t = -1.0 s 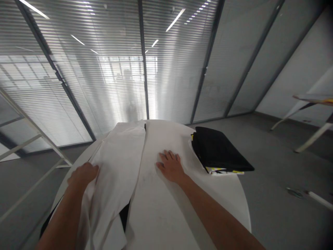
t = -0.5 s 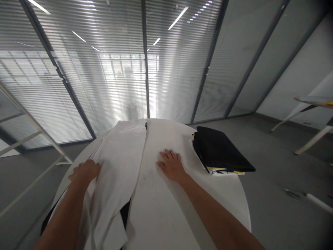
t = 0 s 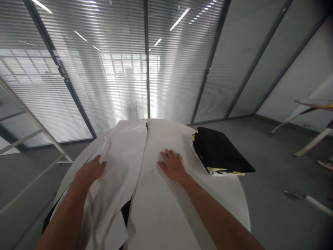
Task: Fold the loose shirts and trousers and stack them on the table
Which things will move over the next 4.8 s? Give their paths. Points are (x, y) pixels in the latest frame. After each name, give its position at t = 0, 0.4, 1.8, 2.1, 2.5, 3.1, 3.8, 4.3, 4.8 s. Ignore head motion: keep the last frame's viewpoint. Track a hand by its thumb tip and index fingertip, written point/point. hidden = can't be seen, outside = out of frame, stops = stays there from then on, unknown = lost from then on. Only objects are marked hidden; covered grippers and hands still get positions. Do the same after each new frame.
white short-sleeved shirt: (117, 176) (116, 177) (110, 177) (107, 178) (108, 186) (142, 192) (136, 180) (139, 170) (143, 170)
right hand: (159, 162)/(161, 153) (159, 161)/(161, 153) (150, 177)/(148, 163) (157, 170)/(151, 159) (165, 190)/(157, 190) (224, 205)/(218, 208) (149, 152)/(145, 150) (152, 136)/(150, 137) (175, 124)/(174, 125)

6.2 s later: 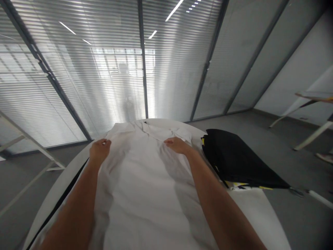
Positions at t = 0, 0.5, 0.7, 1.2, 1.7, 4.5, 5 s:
white short-sleeved shirt: (143, 184) (143, 184) (142, 184) (144, 185) (145, 185) (150, 185) (150, 186)
right hand: (167, 144)/(164, 143) (167, 143)/(164, 142) (169, 143)/(166, 141) (184, 137)/(187, 129) (185, 138)/(188, 134) (197, 129)/(203, 127) unknown

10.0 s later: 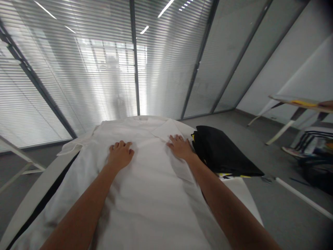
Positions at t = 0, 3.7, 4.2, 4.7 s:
white short-sleeved shirt: (140, 182) (135, 181) (136, 179) (137, 176)
left hand: (131, 150)/(131, 144) (75, 140)/(71, 143) unknown
right hand: (169, 144)/(171, 137) (159, 150)/(159, 141) stops

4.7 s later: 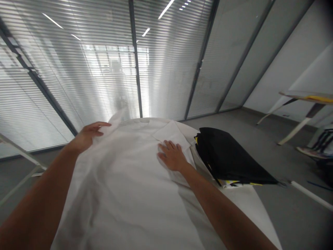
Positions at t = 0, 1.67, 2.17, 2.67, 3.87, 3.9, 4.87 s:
white short-sleeved shirt: (135, 183) hidden (139, 183) (140, 185) (142, 198) stops

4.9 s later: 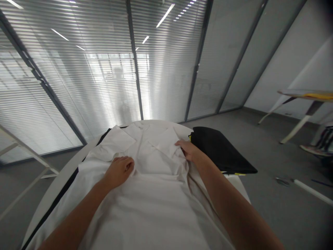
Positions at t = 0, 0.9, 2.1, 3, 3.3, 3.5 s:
white short-sleeved shirt: (142, 189) (137, 184) (135, 184) (112, 183) (116, 185) (116, 187)
left hand: (133, 164)/(133, 167) (155, 146)/(152, 145) (140, 132)/(140, 134) unknown

